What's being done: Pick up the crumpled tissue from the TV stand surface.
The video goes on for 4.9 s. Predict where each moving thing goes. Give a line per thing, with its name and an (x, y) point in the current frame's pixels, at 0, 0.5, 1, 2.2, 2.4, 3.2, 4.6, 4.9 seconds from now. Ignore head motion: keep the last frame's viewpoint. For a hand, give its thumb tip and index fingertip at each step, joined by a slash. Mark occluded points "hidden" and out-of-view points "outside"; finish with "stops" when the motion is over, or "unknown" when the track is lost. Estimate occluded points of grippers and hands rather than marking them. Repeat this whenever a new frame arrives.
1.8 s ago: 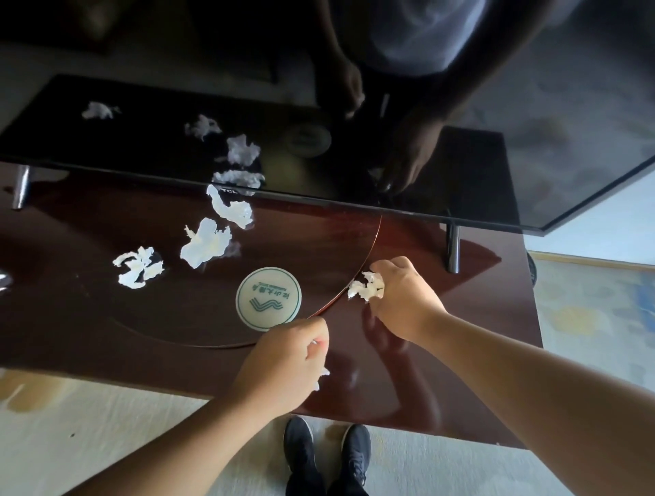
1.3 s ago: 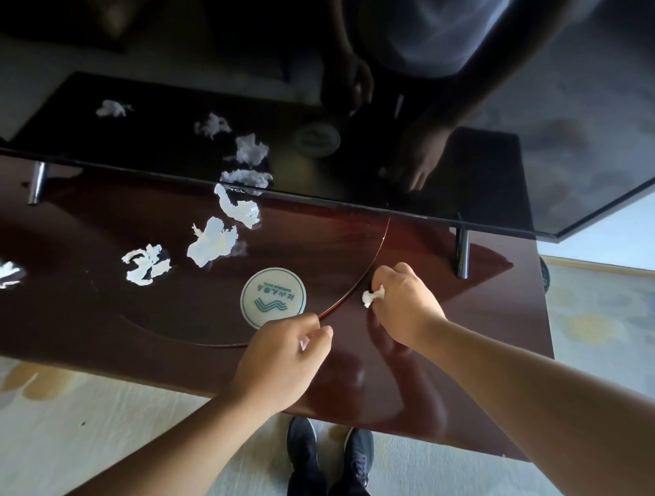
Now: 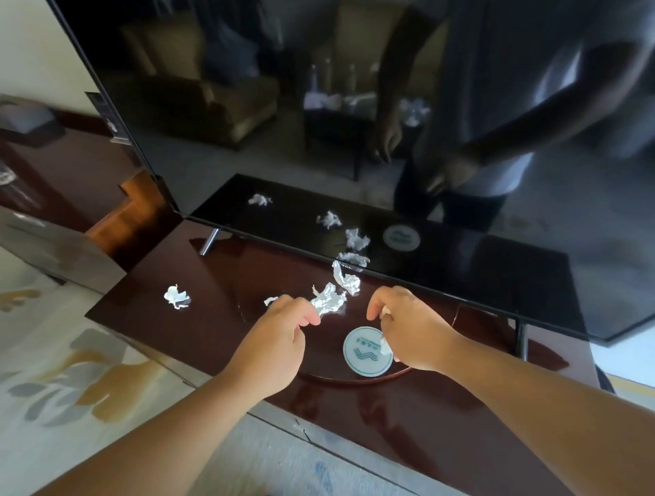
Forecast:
crumpled white tissue: (386, 315) (364, 301) (344, 289) (350, 294) (352, 285) (372, 299) hidden hidden
crumpled white tissue: (271, 301) (271, 301) (271, 301) (283, 297) (281, 280) hidden hidden hidden
left hand: (291, 323)/(318, 321) (240, 305)/(257, 305) (245, 295)/(267, 290) (276, 294)/(279, 300) (275, 278)/(274, 283) (322, 308)/(341, 285) (295, 278)/(307, 278) (294, 286)/(303, 288)
right hand: (388, 313)/(369, 319) (333, 334)/(313, 321) (347, 290)/(326, 293) (345, 295)/(332, 297) (346, 286)/(333, 287) (366, 301)/(355, 300) (349, 284)/(346, 268) (340, 296)/(346, 268)

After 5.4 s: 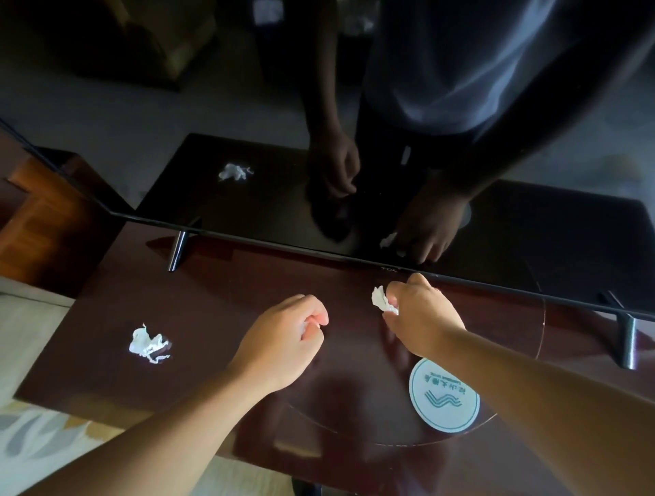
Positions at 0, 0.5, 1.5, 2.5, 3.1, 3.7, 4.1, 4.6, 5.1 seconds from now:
crumpled white tissue: (384, 301) (358, 320) (116, 407) (171, 347) (175, 349) (126, 346) (180, 388) hidden hidden
crumpled white tissue: (148, 345) (148, 345) (148, 345) (148, 347) (183, 358) (137, 344) (156, 315) (309, 472) hidden
left hand: (309, 324)/(323, 325) (291, 337)/(315, 334) outside (96, 356)/(112, 339) (154, 358)/(148, 358) (80, 352)/(89, 358) (98, 342)/(103, 355) outside unknown
right hand: (386, 308)/(387, 300) (379, 319)/(352, 327) (132, 409)/(87, 440) (170, 345)/(151, 361) (174, 347)/(158, 359) (128, 345)/(98, 364) (175, 376)/(136, 402) unknown

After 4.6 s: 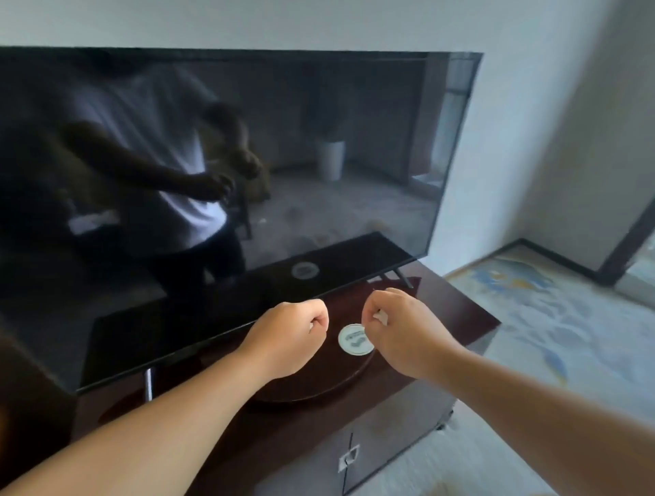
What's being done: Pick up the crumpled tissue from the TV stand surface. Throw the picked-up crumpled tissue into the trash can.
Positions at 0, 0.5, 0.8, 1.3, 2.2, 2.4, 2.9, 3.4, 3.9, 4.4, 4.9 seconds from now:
crumpled white tissue: (381, 317) (619, 315) outside outside (595, 192) (552, 194) (489, 200) (458, 227) (440, 254) hidden hidden
crumpled white tissue: (312, 325) (525, 309) (639, 309) (607, 240) (551, 198) (519, 200) (466, 208) (439, 237) (428, 266) hidden hidden
left hand: (311, 321)/(320, 331) (526, 306)/(542, 317) (648, 303)/outside (616, 238)/(622, 244) (555, 199)/(560, 197) (523, 201)/(526, 198) (462, 210)/(469, 203) (439, 239)/(438, 234) (430, 265)/(421, 263) (432, 255)/(424, 255) (447, 213)/(438, 211)
right hand: (368, 313)/(361, 325) (598, 311)/(603, 324) outside outside (594, 194)/(587, 193) (554, 196)/(543, 192) (495, 200)/(485, 198) (462, 226)/(451, 225) (441, 254)/(433, 253) (442, 244)/(434, 243) (455, 204)/(446, 203)

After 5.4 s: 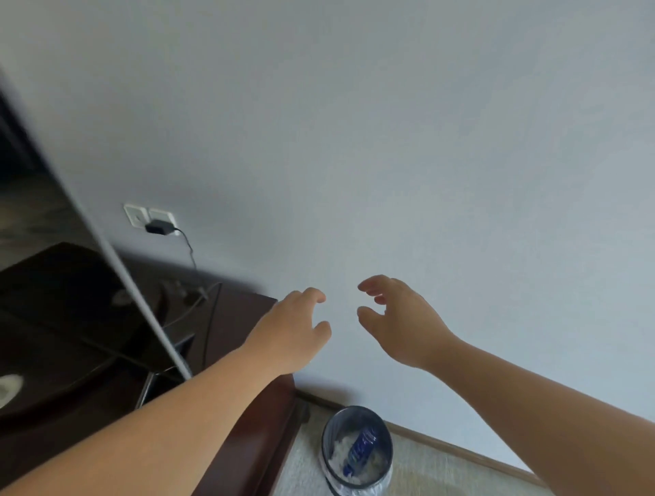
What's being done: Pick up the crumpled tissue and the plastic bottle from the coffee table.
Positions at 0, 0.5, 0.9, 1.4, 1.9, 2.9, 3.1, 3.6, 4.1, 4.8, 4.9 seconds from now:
left hand: (326, 315)/(325, 291) (137, 426)/(143, 362) outside unknown
right hand: (359, 306)/(357, 282) (167, 420)/(170, 362) outside unknown

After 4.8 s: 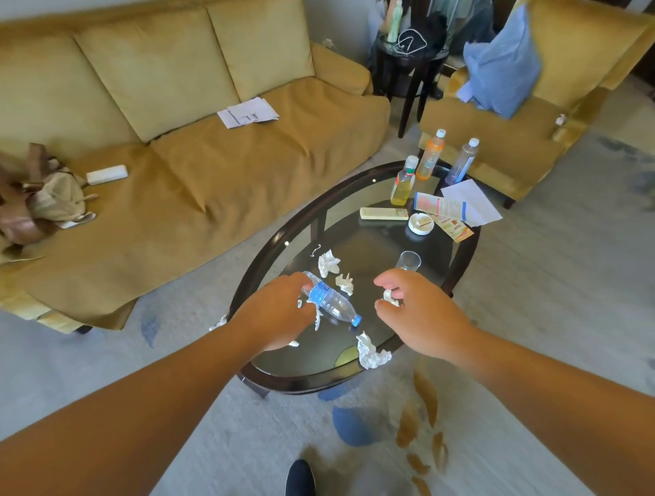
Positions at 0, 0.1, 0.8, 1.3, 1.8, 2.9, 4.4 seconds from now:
large crumpled white tissue: (372, 353) (372, 353) (372, 353) (372, 353) (364, 349) (356, 333) (384, 294)
left hand: (313, 300)/(314, 285) (315, 288)/(315, 272) (335, 300)/(333, 290) (334, 344)/(334, 336) (337, 336)/(335, 328) (313, 341)/(311, 329) (319, 319)/(320, 313)
right hand: (376, 296)/(371, 278) (377, 283)/(373, 264) (376, 291)/(370, 282) (363, 338)/(360, 329) (362, 346)/(359, 331) (363, 326)/(360, 323) (391, 297)/(385, 293)

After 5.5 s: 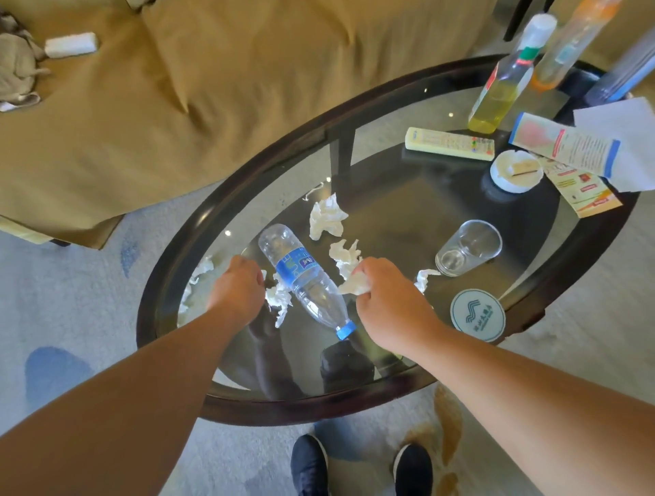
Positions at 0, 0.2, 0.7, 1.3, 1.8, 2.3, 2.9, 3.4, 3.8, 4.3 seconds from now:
large crumpled white tissue: (355, 284) (365, 290) (383, 281) (399, 277) (401, 282) (434, 271) hidden hidden hidden hidden
crumpled white tissue: (278, 298) (278, 298) (278, 298) (280, 298) (279, 297) (274, 264) hidden hidden hidden hidden
long crumpled white tissue: (424, 279) (424, 279) (424, 279) (424, 279) (424, 279) (424, 279) (424, 279) (415, 292) (406, 292) hidden
left hand: (252, 280)/(258, 281) (252, 284)/(255, 284) (244, 278)/(255, 289) (273, 293)/(265, 277) (276, 301)/(269, 296) (275, 264)/(279, 271) (322, 256)/(336, 251) (337, 257)/(353, 257) (334, 246)/(351, 249) (303, 214)/(321, 217)
right hand: (361, 288)/(351, 277) (378, 295)/(363, 284) (392, 286)/(382, 277) (397, 278)/(392, 280) (403, 284)/(390, 274) (438, 274)/(421, 270) (431, 300)/(413, 273) (425, 317)/(406, 293) (411, 295)/(411, 289) (387, 254)/(391, 265)

